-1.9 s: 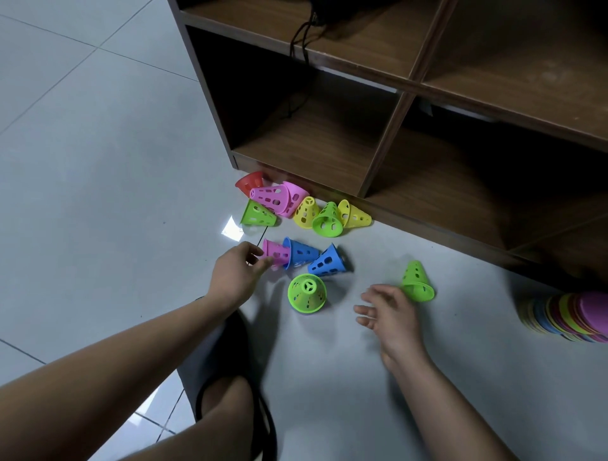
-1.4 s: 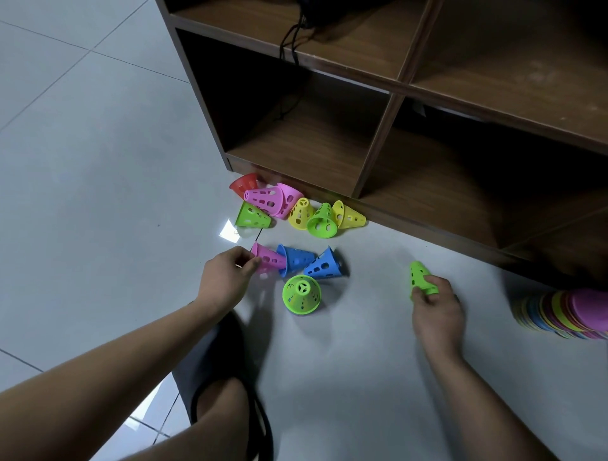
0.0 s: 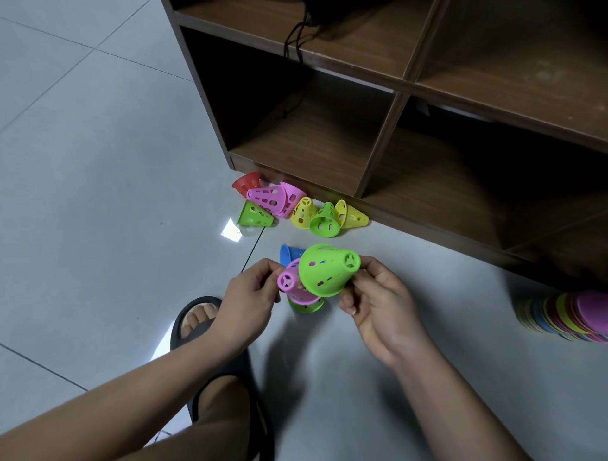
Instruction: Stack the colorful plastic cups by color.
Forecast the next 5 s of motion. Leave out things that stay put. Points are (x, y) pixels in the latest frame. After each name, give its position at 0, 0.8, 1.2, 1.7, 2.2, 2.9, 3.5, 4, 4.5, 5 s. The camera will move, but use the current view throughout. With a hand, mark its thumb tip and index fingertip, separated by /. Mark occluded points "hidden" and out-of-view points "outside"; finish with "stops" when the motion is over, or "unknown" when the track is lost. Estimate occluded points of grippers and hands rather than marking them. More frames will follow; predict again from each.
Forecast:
pink plastic cup: (295, 283) (290, 299) hidden hidden hidden hidden hidden hidden hidden hidden
green plastic cup: (328, 269) (308, 292) (305, 295) (305, 295) (305, 295) (305, 295) hidden hidden hidden hidden
blue plastic cup: (290, 254) (290, 254) (298, 259) (297, 256) (278, 254) (310, 283) hidden hidden hidden hidden
blue plastic cup: (326, 265) (326, 265) (326, 265) (329, 269) (350, 271) (366, 264) (306, 293) stops
green plastic cup: (255, 216) (255, 216) (255, 216) (255, 216) (255, 216) (255, 216) (255, 216) (255, 216) (266, 231) (287, 234)
yellow plastic cup: (351, 216) (351, 216) (351, 216) (351, 216) (351, 216) (351, 216) (351, 216) (351, 216) (356, 220) (360, 233)
left hand: (277, 278)/(288, 284) (277, 268)/(274, 275) (288, 255)/(291, 248) (286, 263)/(287, 256) (253, 252)/(257, 250) (287, 270)/(292, 266) (267, 257)/(268, 255) (255, 235)/(253, 220) (254, 233)/(257, 226) (266, 227)/(268, 222)
right hand: (349, 270)/(345, 265) (333, 285)/(329, 286) (341, 284)/(337, 275) (346, 289)/(339, 276) (370, 278)/(372, 275) (367, 282)/(364, 266) (337, 287)/(334, 281) (357, 242)/(342, 229) (376, 237)/(361, 230) (374, 229)/(374, 230)

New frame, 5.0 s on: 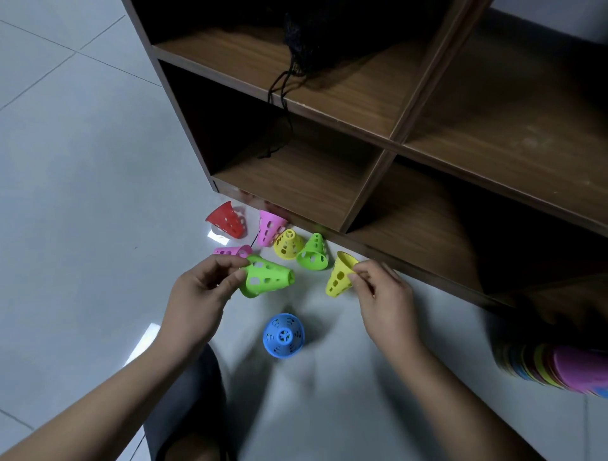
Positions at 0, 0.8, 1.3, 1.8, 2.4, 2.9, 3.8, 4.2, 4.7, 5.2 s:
green plastic cup: (265, 277) (267, 337) hidden hidden hidden hidden hidden hidden hidden hidden
yellow plastic cup: (342, 274) (305, 334) (284, 339) (269, 339) (269, 339) (269, 339) (269, 339) (269, 339) hidden hidden
pink plastic cup: (234, 253) (234, 253) (234, 253) (234, 253) (176, 245) (202, 249) (213, 254) (234, 264) (276, 295) (275, 330)
green plastic cup: (313, 253) (313, 253) (313, 253) (313, 253) (312, 251) (316, 260) (303, 278) (284, 325) (281, 338) hidden
left hand: (242, 271)/(246, 265) (257, 314)/(265, 311) (262, 315)/(266, 312) (178, 270)/(174, 271) (178, 245)/(174, 242) (194, 259)/(186, 253) (211, 238)/(209, 246) (212, 257)/(218, 264) (247, 285)/(255, 296) (251, 316)/(254, 324)
right hand: (356, 275)/(356, 276) (321, 334)/(316, 324) (307, 326)/(302, 336) (318, 288)/(314, 280) (309, 264)/(311, 242) (327, 268)/(322, 258) (323, 285)/(321, 279) (310, 322)/(302, 316) (307, 336)/(302, 332) (301, 329)/(293, 337)

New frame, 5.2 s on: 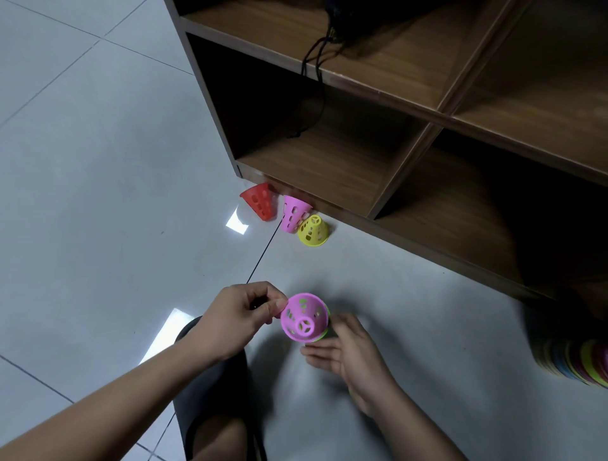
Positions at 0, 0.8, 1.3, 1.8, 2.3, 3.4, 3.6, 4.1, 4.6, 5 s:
pink plastic cup: (305, 317) (306, 297) (306, 297) (306, 297) (306, 297) hidden hidden hidden hidden hidden
red plastic cup: (258, 201) (258, 201) (267, 208) (269, 230) (281, 248) (299, 312) hidden hidden hidden hidden
yellow plastic cup: (313, 230) (313, 230) (310, 235) (312, 256) (325, 253) (306, 283) (298, 293) (297, 295) (298, 300) (298, 300)
left hand: (281, 303)/(284, 310) (257, 223)/(257, 213) (253, 224)/(257, 211) (254, 229)/(250, 229) (255, 245)/(253, 246) (281, 278)/(281, 276) (283, 278)/(282, 279) (276, 244)/(276, 243) (296, 234)/(303, 213) (274, 229)/(282, 223)
right hand: (331, 317)/(321, 325) (329, 258)/(327, 247) (324, 255)/(312, 236) (318, 257)/(318, 235) (342, 250)/(344, 241) (334, 288)/(337, 268) (322, 305)/(317, 289) (310, 304)/(304, 292) stops

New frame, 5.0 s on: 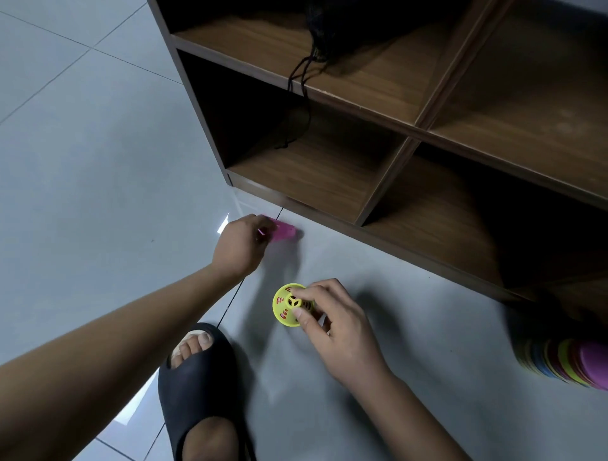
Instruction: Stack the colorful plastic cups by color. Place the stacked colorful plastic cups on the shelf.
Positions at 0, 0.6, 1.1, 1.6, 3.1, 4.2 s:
short stack of plastic cups: (290, 304) (290, 304) (290, 304) (287, 341) (474, 354) (511, 361)
pink plastic cup: (280, 231) (285, 265) (284, 309) (285, 341) hidden hidden
left hand: (264, 237)/(272, 230) (261, 265)/(260, 258) (262, 299)/(266, 295) (278, 325)/(279, 315) (467, 331)/(454, 335) outside
right hand: (300, 309)/(294, 296) (302, 322)/(302, 315) (343, 304)/(319, 295) (285, 338)/(288, 318) (509, 348)/(481, 339) (588, 426)/(577, 433)

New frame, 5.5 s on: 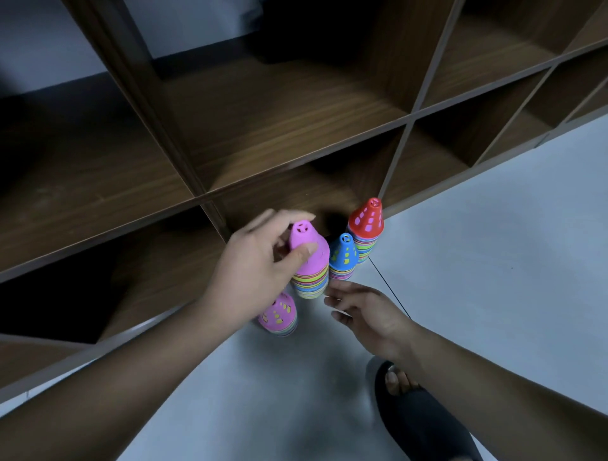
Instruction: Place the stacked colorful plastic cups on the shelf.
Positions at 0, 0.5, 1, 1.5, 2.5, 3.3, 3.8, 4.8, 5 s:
pink-topped stack of cups: (310, 261) (269, 281) (276, 311) stops
blue-topped stack of cups: (343, 258) (343, 258) (343, 258) (352, 266) (336, 272) (331, 228) (230, 251) (250, 287) (250, 287)
left hand: (310, 245)/(312, 220) (263, 261)/(263, 232) (327, 244)/(328, 237) (366, 232)/(363, 218) (333, 278)/(339, 262) (341, 192)/(327, 153) (214, 173)/(178, 138) (379, 198)/(367, 183) (395, 214)/(388, 199)
right hand: (339, 310)/(324, 289) (315, 330)/(298, 308) (348, 305)/(339, 298) (377, 296)/(367, 292) (357, 289)/(345, 277) (370, 272)/(353, 241) (320, 289)/(290, 273) (361, 285)/(347, 284) (384, 290)/(372, 289)

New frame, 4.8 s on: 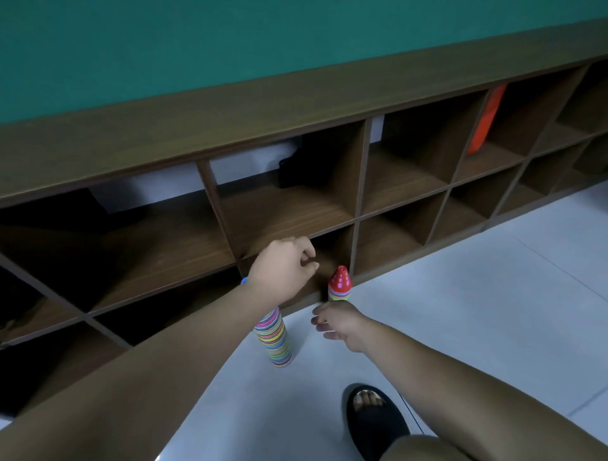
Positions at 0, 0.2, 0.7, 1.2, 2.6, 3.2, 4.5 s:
red-topped stack of cups: (340, 285) (340, 285) (347, 285) (339, 295) (274, 235) (194, 251) (229, 280)
left hand: (315, 262)/(311, 256) (335, 272)/(333, 264) (346, 281)/(350, 260) (329, 303)/(336, 298) (266, 212)/(259, 184) (197, 208)/(181, 177) (235, 259)/(225, 233)
right hand: (321, 313)/(315, 313) (342, 322)/(335, 322) (359, 340)/(355, 340) (353, 327)/(350, 321) (312, 274)/(302, 257) (252, 293)/(250, 286) (297, 316)/(290, 313)

